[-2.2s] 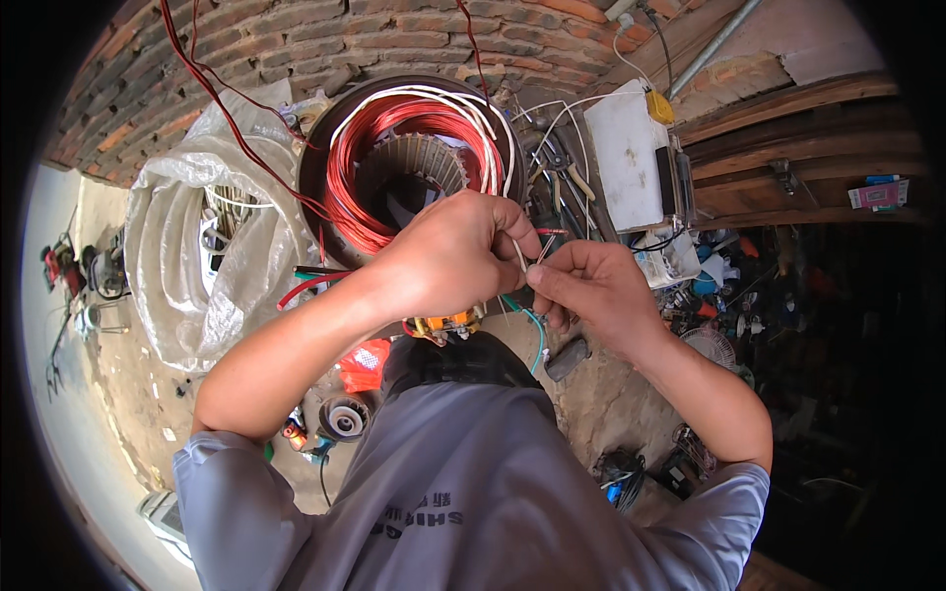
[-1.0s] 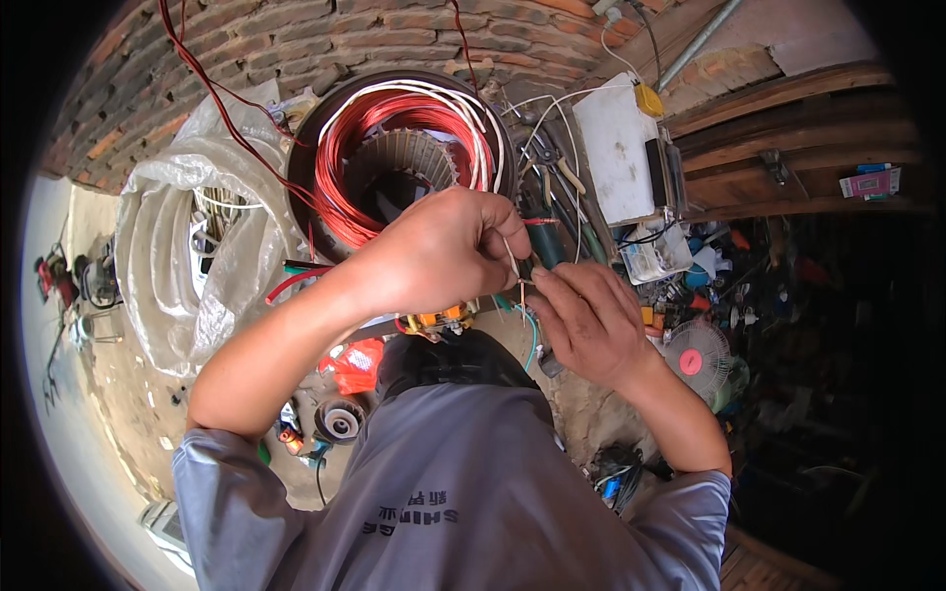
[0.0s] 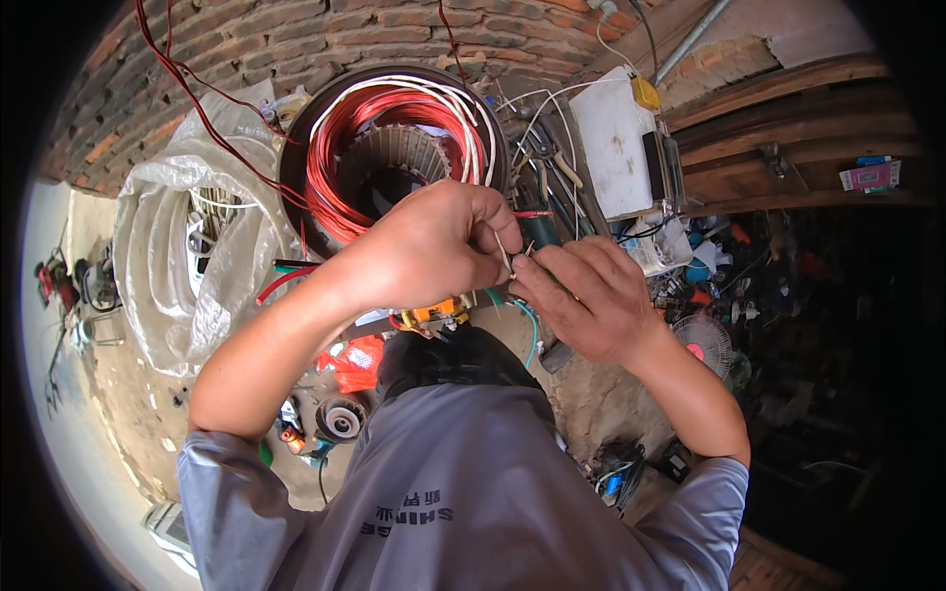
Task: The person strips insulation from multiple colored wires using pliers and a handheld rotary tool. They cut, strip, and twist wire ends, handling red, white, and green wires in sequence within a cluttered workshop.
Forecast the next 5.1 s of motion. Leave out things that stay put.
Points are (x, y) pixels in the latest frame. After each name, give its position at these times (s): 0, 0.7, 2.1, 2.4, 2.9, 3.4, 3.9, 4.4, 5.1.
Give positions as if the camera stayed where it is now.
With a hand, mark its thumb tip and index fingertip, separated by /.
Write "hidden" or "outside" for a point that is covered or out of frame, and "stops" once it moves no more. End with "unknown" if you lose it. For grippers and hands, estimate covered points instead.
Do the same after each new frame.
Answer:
right hand: (534, 287)/(526, 260) (514, 319)/(517, 303) (526, 281)/(526, 260) (524, 287)/(516, 287) (529, 296)/(526, 273) (525, 276)/(517, 285) (533, 281)/(529, 263) (549, 241)/(551, 234) (494, 253)/(508, 252)

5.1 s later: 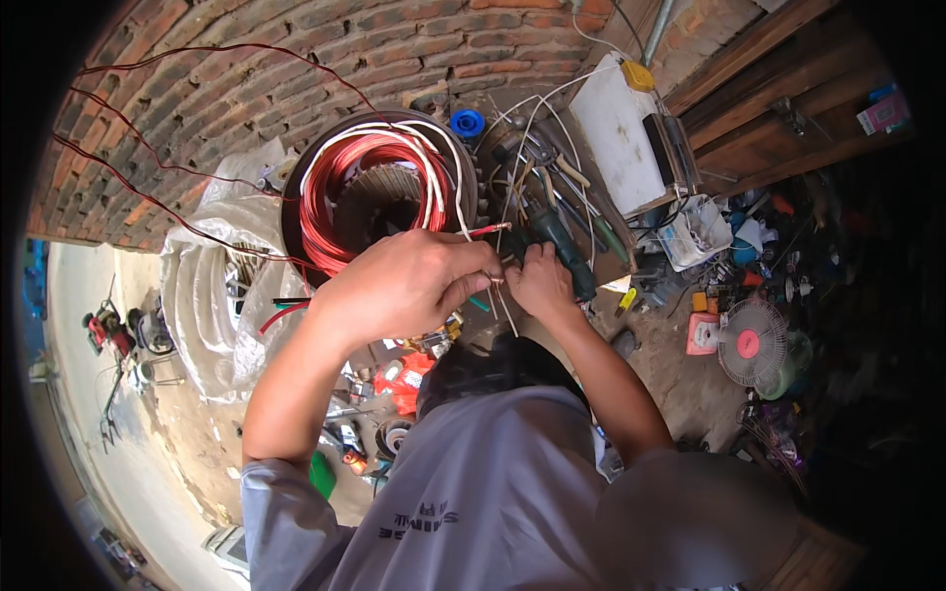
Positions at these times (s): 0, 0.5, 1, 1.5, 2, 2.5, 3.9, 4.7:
green-handled pliers: hidden (584, 257) (613, 264) (589, 281) (584, 300) (590, 273) (577, 286) (582, 286)
right hand: (514, 265)/(530, 263) (594, 294)/(598, 286) (653, 299)/(636, 276) (668, 320)/(634, 276) (659, 349)/(637, 353) (660, 278)/(643, 254) (665, 315)/(627, 290) (661, 308)/(619, 280)

